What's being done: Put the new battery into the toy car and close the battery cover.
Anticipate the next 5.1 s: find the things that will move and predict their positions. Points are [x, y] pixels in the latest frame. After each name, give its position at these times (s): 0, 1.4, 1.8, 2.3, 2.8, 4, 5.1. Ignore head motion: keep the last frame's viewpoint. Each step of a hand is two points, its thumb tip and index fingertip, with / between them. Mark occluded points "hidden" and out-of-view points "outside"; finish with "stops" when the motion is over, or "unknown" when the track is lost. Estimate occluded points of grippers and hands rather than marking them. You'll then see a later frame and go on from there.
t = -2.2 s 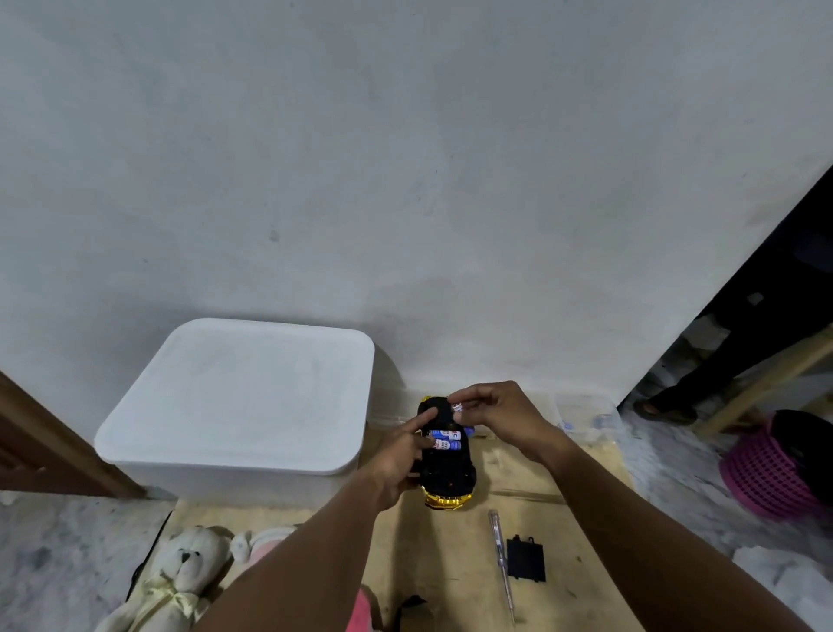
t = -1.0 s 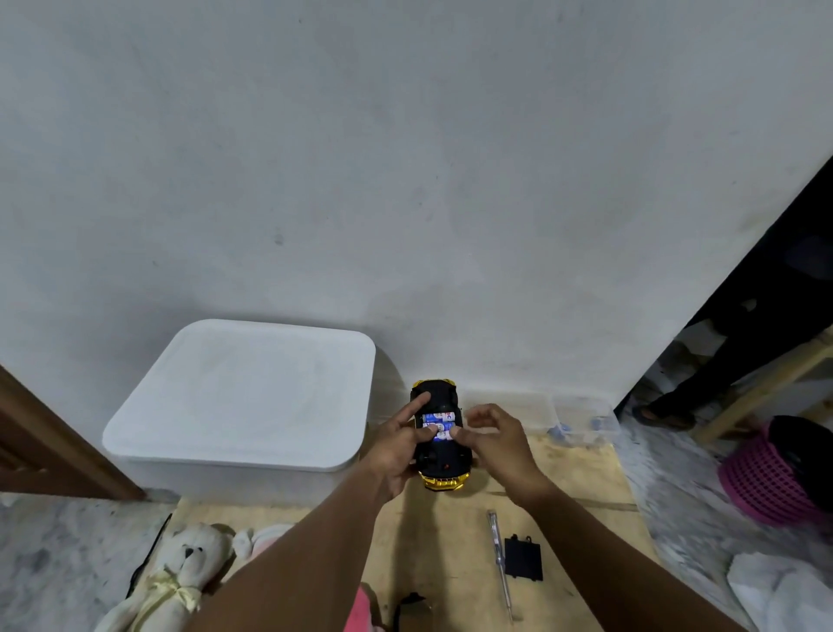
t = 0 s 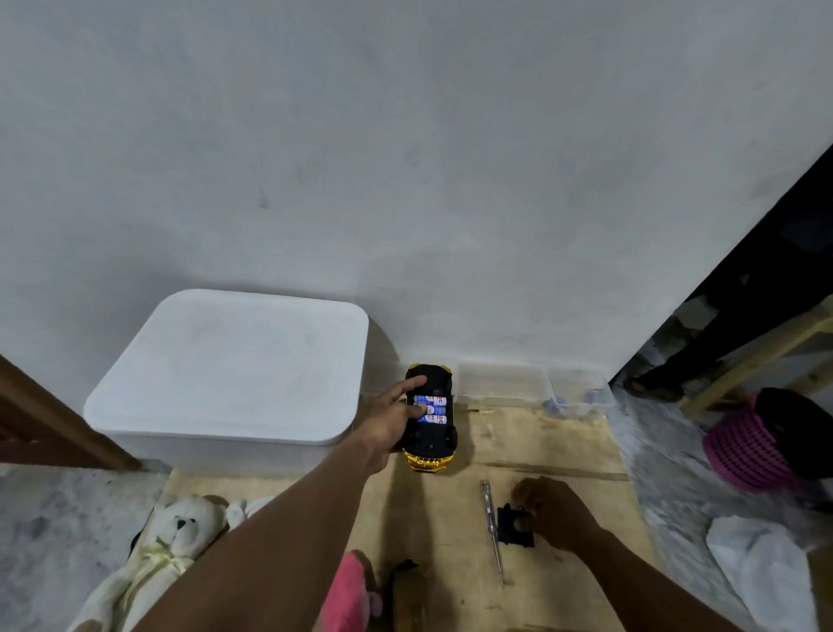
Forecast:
gold toy car with black underside: [428, 418] [420, 442] [423, 445] [438, 443] [445, 442] [438, 441] [433, 441]
blue and white battery: [431, 400] [422, 424] [430, 427] hidden hidden hidden hidden
black battery cover: [514, 526] [514, 537] [498, 463] [446, 433] [447, 430] [444, 428] [436, 428]
left hand: [423, 411]/[429, 378] [416, 435]/[423, 400] [411, 421]/[429, 404] [433, 400]/[447, 406] [431, 399]/[455, 398] [433, 416]/[447, 395] [430, 421]/[440, 387]
right hand: [519, 535]/[518, 512] [522, 531]/[519, 518] [521, 457]/[515, 459] [464, 413]/[460, 419] [463, 411]/[459, 419] [459, 402]/[462, 409] [449, 398]/[443, 399]

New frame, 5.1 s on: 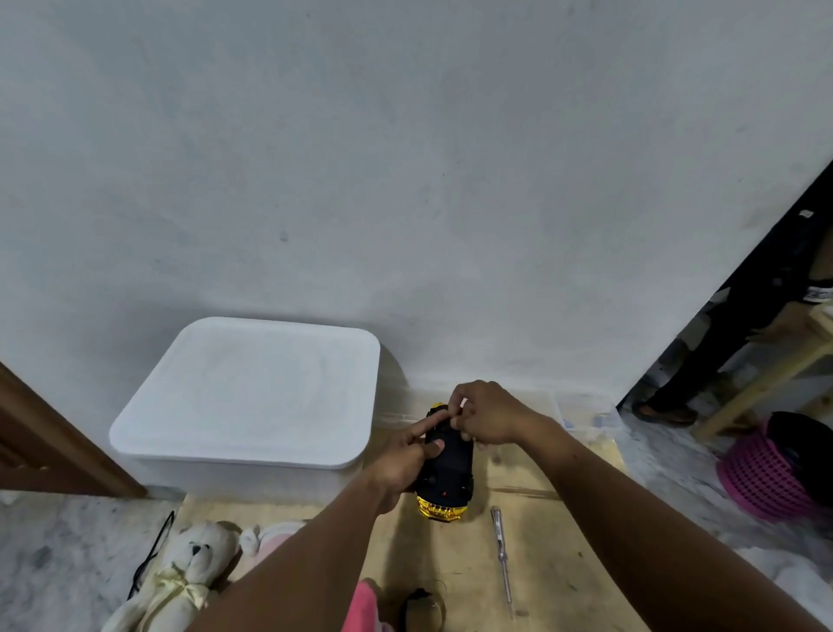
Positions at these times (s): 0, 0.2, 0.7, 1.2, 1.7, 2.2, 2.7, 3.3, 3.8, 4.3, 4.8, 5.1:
gold toy car with black underside: [445, 465] [439, 463] [442, 458] [431, 452] [436, 454] stops
clear-handled screwdriver: [502, 554] [502, 554] [502, 554] [502, 554] [502, 554] [502, 554] [502, 554] [512, 432] [470, 384] [462, 383] stops
right hand: [459, 423]/[454, 423] [461, 408]/[461, 405] [461, 420]/[459, 420] [452, 413]/[450, 411] [444, 425]/[442, 419] [443, 422]/[440, 418] [458, 414]/[467, 429] [521, 420]/[537, 393] [484, 388]/[487, 340] [475, 377]/[480, 334] stops

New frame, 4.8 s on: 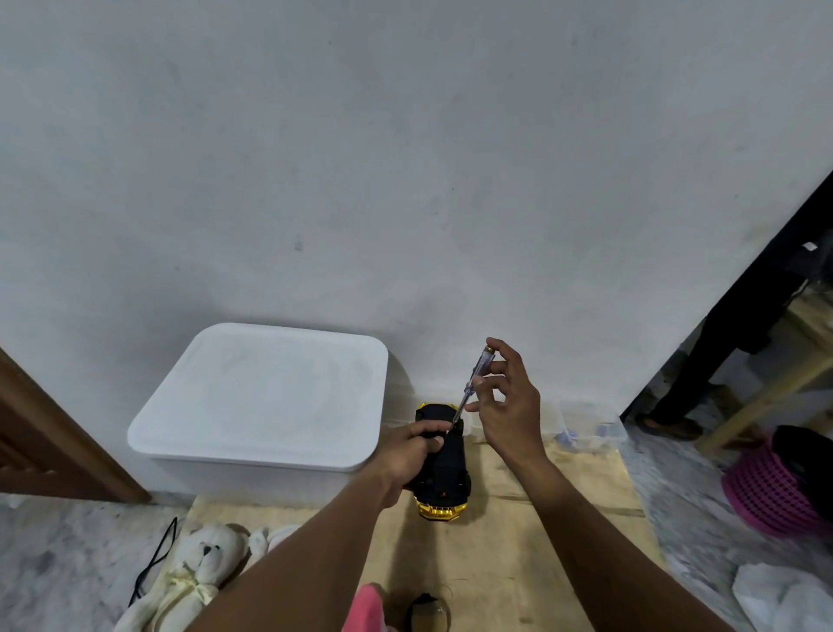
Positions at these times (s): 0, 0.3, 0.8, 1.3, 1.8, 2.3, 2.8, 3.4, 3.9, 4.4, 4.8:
right hand: [482, 379]/[487, 342] [479, 382]/[484, 342] [452, 388]/[457, 353] [459, 383]/[464, 354] [462, 383]/[471, 355] [469, 381]/[473, 345] [453, 376]/[464, 347] [447, 377]/[456, 345] [463, 372]/[475, 347] [465, 374]/[472, 344] [463, 381]/[475, 351]

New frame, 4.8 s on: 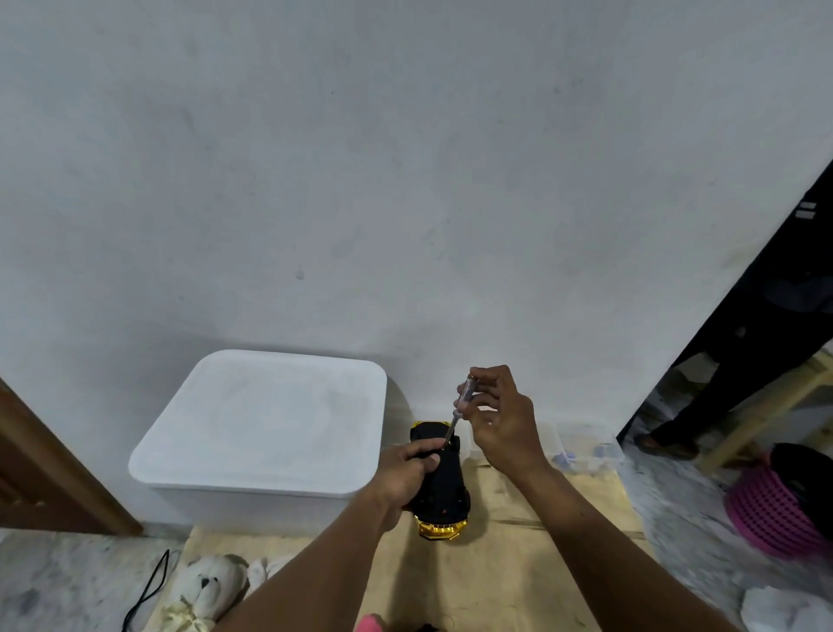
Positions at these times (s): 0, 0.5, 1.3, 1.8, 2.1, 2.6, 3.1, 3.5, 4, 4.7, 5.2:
right hand: [460, 405]/[471, 375] [462, 401]/[466, 371] [461, 407]/[465, 379] [457, 409]/[469, 375] [467, 397]/[480, 362] [468, 398]/[479, 361] [468, 395]/[479, 358] [465, 395]/[473, 359] [464, 393]/[468, 357] [455, 399]/[458, 367] [457, 400]/[459, 365]

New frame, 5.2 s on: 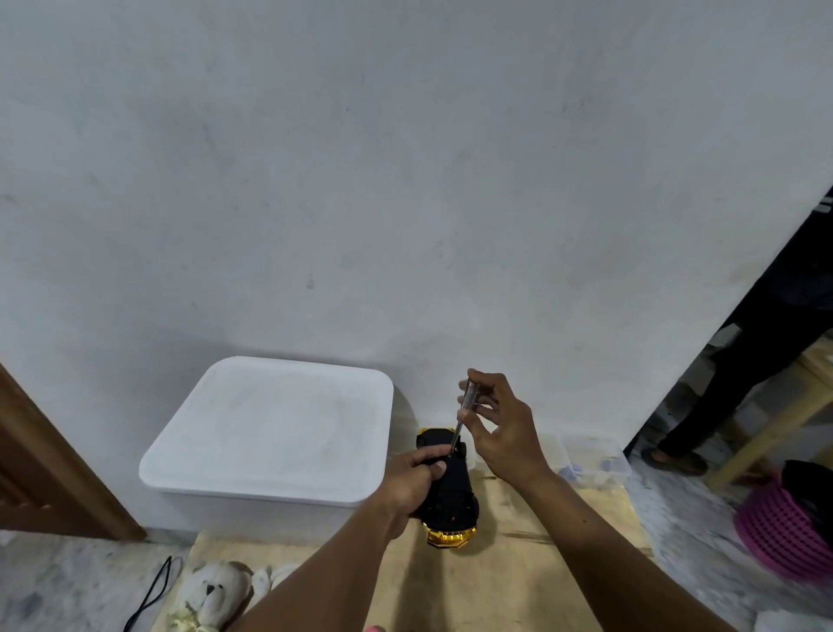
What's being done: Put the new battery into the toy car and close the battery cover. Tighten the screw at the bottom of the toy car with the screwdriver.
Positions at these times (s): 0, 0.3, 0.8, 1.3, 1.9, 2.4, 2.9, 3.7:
gold toy car with black underside: [446, 489] [447, 487] [449, 489] [448, 487] [447, 529] [451, 557] [458, 566] [455, 554]
black battery cover: [450, 481] [452, 479] [453, 482] [453, 480] [459, 525] hidden hidden hidden
clear-handled screwdriver: [463, 413] [465, 415] [463, 415] [461, 413] [497, 431] [514, 458] [504, 464] [444, 440]
left hand: [444, 466]/[456, 448] [445, 465]/[457, 445] [445, 466]/[458, 447] [444, 465]/[455, 446] [449, 518]/[442, 466] [475, 546]/[450, 524] [486, 547]/[458, 513] unknown
right hand: [464, 411]/[467, 376] [466, 410]/[469, 376] [458, 411]/[462, 377] [463, 414]/[461, 372] [499, 428]/[506, 389] [510, 455]/[515, 416] [500, 461]/[504, 420] [450, 474]/[441, 433]

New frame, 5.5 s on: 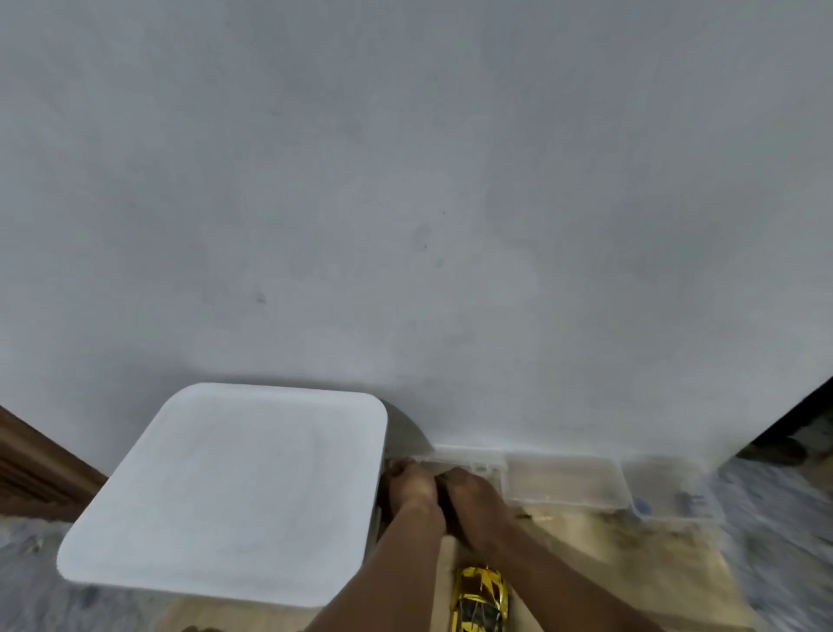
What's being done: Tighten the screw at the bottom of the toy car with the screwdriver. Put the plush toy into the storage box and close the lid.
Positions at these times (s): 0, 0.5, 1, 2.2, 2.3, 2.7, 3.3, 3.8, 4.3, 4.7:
white storage box lid: [242, 490] [242, 490] [242, 490] [269, 479] [264, 469] [386, 451] outside outside outside outside
small clear plastic case: [445, 472] [443, 483] [442, 480] hidden hidden hidden [447, 496] stops
right hand: [449, 493]/[442, 488] [471, 509]/[455, 473] [480, 509]/[458, 479] [359, 464]/[365, 474] [354, 460]/[360, 462] [525, 449]/[518, 445] outside outside outside outside

